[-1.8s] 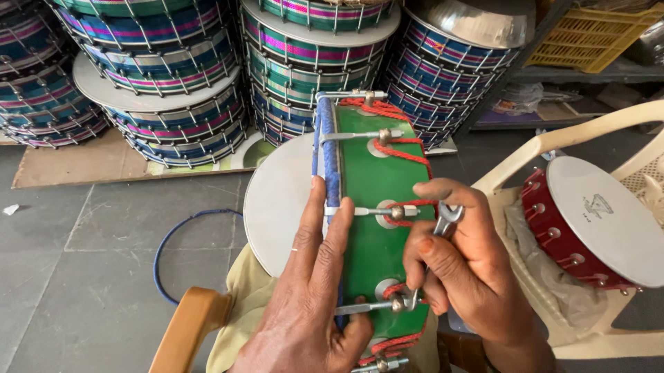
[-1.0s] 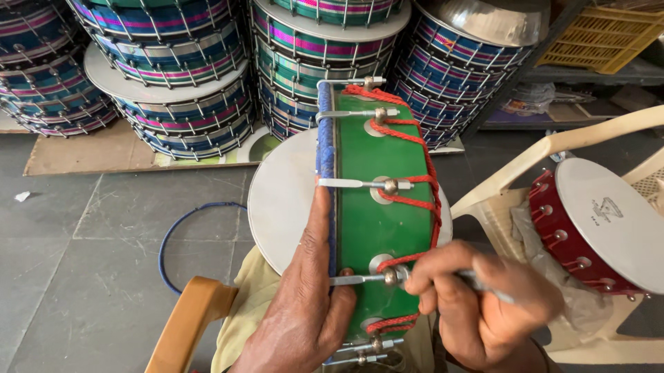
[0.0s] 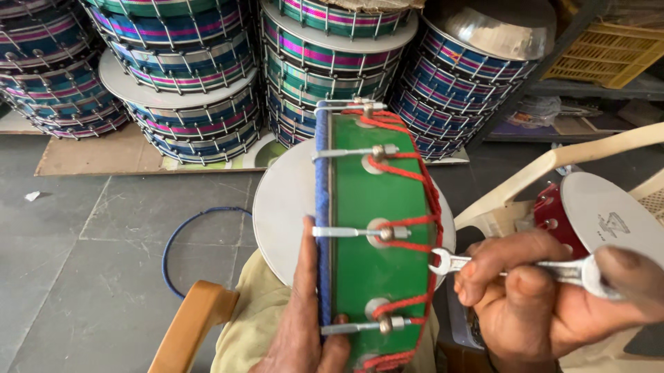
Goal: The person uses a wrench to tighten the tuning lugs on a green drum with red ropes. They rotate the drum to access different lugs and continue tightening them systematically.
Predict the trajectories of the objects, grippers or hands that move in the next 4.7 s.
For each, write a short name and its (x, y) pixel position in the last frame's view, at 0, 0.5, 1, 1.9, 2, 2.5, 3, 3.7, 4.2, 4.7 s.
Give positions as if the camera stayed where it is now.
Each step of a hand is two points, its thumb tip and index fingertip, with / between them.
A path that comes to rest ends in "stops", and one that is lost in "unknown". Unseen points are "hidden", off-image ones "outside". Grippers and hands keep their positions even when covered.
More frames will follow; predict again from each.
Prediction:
green drum with red ropes: (376, 238) (382, 220) (396, 221) (403, 227) (401, 229) (400, 228) (398, 231) (399, 232) (401, 235) (404, 237)
silver open-ended wrench: (524, 269) (485, 237) (502, 299) (497, 235) (463, 221) (509, 290) (551, 253) (503, 224) (462, 229) (505, 306)
left hand: (331, 324)/(303, 234) (339, 290)/(292, 193) (386, 257)/(401, 246) (391, 263)/(402, 257) (388, 263)/(398, 257) (386, 266)/(399, 256) (380, 266)/(396, 257) (378, 267)/(391, 259) (378, 273)/(389, 265) (379, 274)/(391, 265)
right hand: (537, 284)/(604, 258) (484, 245)/(538, 219) (463, 303)/(455, 283) (491, 233)/(499, 195) (466, 200)/(466, 153) (508, 281)/(483, 283) (551, 246)/(596, 193) (511, 211)/(539, 161) (461, 214)/(462, 165) (491, 289)/(523, 255)

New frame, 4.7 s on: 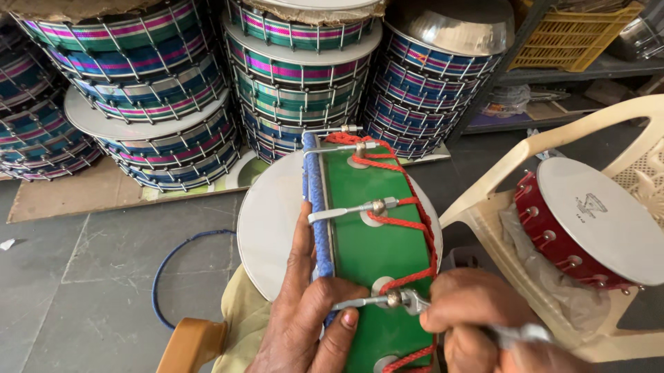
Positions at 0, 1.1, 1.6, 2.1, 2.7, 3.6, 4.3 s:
silver open-ended wrench: (472, 323) (420, 238) (469, 298) (489, 310) (423, 244) (488, 330) (494, 303)
left hand: (349, 299)/(362, 287) (353, 303)/(366, 288) (346, 306)/(357, 292) (340, 298)/(356, 287) (352, 307)/(364, 292) (351, 306)/(364, 291) (351, 315)/(368, 297)
right hand: (459, 305)/(484, 269) (418, 210)/(402, 173) (461, 282)/(502, 243) (496, 300)/(551, 262) (424, 215)/(416, 170) (507, 312)/(508, 287) (493, 301)/(511, 254)

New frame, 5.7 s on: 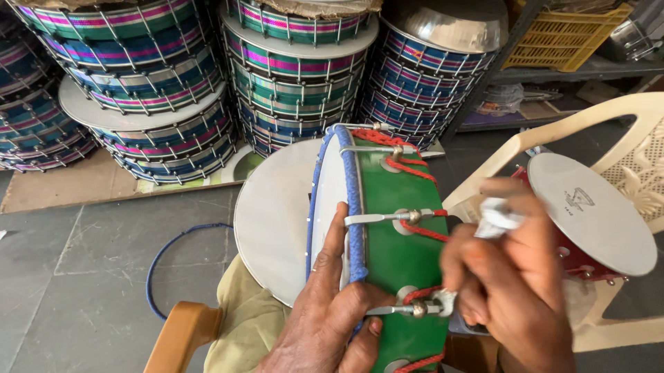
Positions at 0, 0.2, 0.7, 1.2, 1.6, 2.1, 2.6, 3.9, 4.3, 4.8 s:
green drum with red ropes: (382, 254) (381, 251) (382, 254) (381, 257) (385, 258) (386, 256) (391, 259) (395, 264) (386, 246) (343, 225)
silver open-ended wrench: (473, 257) (544, 324) (484, 268) (529, 319) (471, 273) (499, 344) (455, 260) (455, 268) (578, 261) (413, 204)
left hand: (365, 315)/(386, 297) (363, 310)/(384, 293) (360, 315)/(386, 296) (357, 312)/(381, 296) (365, 323)/(389, 304) (362, 316)/(387, 300) (366, 318)/(395, 300) (366, 289)/(357, 231) (358, 236)/(361, 208) (286, 244)/(300, 211)
right hand: (482, 243)/(495, 185) (528, 318)/(510, 300) (478, 262)/(506, 214) (517, 318)/(579, 286) (468, 261)/(484, 208) (483, 332)/(530, 305) (452, 243)/(451, 191) (450, 255)/(448, 200) (624, 256)/(632, 234) (414, 202)/(404, 204)

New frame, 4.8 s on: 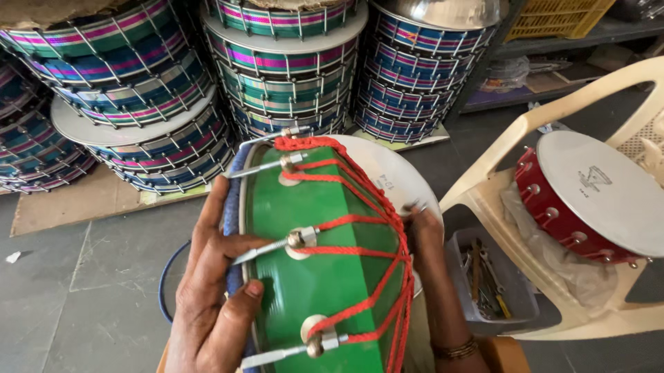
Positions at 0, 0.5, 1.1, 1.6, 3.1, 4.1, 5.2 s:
green drum with red ropes: (316, 259) (323, 272) (322, 236) (350, 210) (345, 179) (343, 175) (370, 178)
silver open-ended wrench: (415, 210) hidden hidden hidden (452, 268) (467, 253) (455, 233)
round white drumhead: (344, 220) (349, 232) (349, 230) (348, 230) (319, 217) stops
left hand: (249, 286)/(268, 246) (258, 305)/(277, 263) (258, 322)/(262, 320) (331, 277)/(320, 294) (332, 238)/(301, 213) (287, 212)/(276, 195) (336, 206)/(319, 185)
right hand: (416, 208)/(406, 210) (330, 269)/(331, 278) (353, 251)/(358, 262) (358, 229)/(369, 240) (473, 285)/(452, 265) (478, 282)/(458, 268) (480, 247)/(459, 236)

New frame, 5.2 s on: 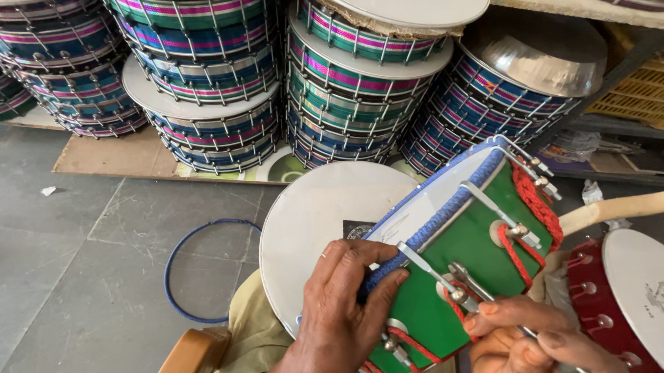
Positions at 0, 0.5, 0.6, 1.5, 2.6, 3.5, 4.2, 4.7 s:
green drum with red ropes: (451, 259) (439, 248) (431, 247) (423, 241) (427, 246) (423, 253) stops
silver open-ended wrench: (514, 323) (503, 287) (495, 282) (546, 327) (587, 308) (527, 353) (561, 291) (511, 289)
left hand: (402, 276)/(391, 251) (389, 257)/(362, 241) (380, 214)/(365, 194) (435, 213)/(437, 155) (410, 234)/(437, 177) (406, 242)/(436, 188) stops
right hand: (541, 349)/(519, 329) (516, 299)/(540, 284) (505, 300)/(521, 279) (590, 344)/(587, 329) (607, 318)/(611, 310) outside (573, 282)/(598, 269) (532, 269)/(559, 250)

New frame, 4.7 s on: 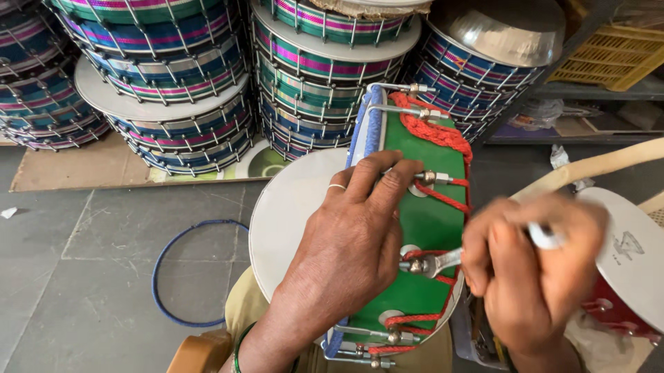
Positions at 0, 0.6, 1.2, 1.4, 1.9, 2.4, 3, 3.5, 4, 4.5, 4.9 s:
silver open-ended wrench: (488, 250) (488, 307) (487, 361) (467, 355) (452, 323) (455, 272) (456, 321) (453, 337) (466, 279) (467, 349) (477, 356)
left hand: (388, 219)/(412, 162) (389, 224)/(414, 168) (382, 198)/(405, 148) (388, 188)/(407, 137) (392, 186)/(408, 129) (392, 185)/(410, 131) (393, 186)/(410, 132) (392, 189)/(410, 135) (396, 192)/(422, 137) (400, 196)/(428, 146) (401, 189)/(427, 138)
right hand: (506, 228)/(528, 207) (505, 316)/(538, 318) outside/(483, 369) outside/(470, 368) (465, 334)/(448, 338) (458, 245)/(456, 231) (444, 339)/(468, 360) (455, 357)/(453, 349) (471, 252)/(470, 235) (449, 362)/outside (492, 368)/(475, 365)

